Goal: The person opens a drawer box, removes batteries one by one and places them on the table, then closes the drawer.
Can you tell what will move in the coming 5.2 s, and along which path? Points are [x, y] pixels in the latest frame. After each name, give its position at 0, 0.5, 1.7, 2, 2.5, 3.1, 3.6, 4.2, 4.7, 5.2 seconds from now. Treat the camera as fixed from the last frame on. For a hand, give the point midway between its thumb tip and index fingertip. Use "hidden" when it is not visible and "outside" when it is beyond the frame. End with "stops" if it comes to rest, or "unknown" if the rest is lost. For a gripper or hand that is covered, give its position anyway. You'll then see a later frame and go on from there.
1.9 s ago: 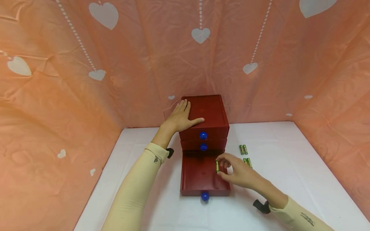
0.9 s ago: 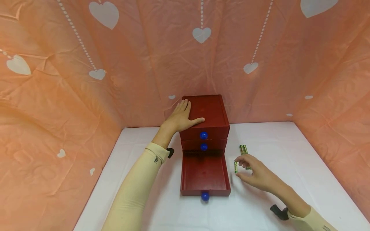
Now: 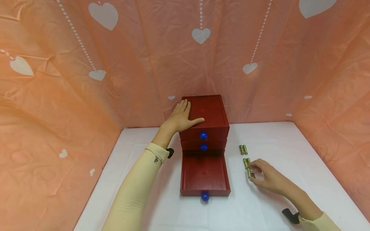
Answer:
right hand: [246, 174] [248, 177] [249, 181] [249, 180] [248, 180] [245, 179] [242, 179] [242, 181] [245, 182] [248, 181]

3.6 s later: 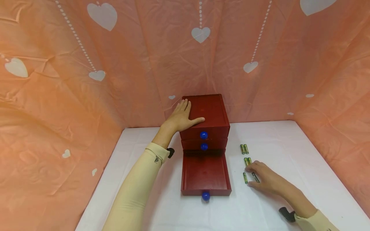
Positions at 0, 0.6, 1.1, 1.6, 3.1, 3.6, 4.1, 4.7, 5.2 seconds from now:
green and gold battery: [245, 178] [246, 178] [250, 179] [253, 179] [248, 179] stops

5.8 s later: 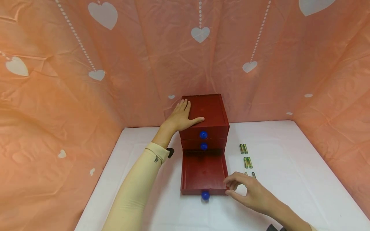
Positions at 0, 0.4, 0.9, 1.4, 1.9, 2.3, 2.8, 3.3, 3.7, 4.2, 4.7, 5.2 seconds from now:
dark red drawer with blue knob: [205, 174] [205, 174] [205, 174] [205, 174] [205, 174] [205, 174] [205, 172] [205, 169] [205, 167] [205, 164] [205, 162] [204, 159]
right hand: [223, 189] [214, 201] [208, 209] [207, 209] [207, 206] [207, 203] [205, 200] [205, 193] [205, 187] [204, 181] [203, 174] [203, 168]

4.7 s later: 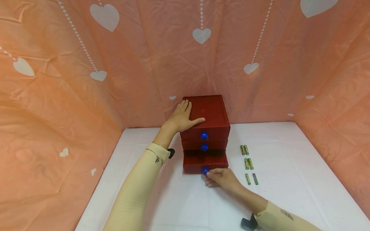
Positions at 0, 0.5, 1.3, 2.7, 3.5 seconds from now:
dark red drawer with blue knob: [205, 162] [205, 159] [205, 156] stops
right hand: [204, 175] [203, 169] [202, 163] [203, 159] [204, 160]

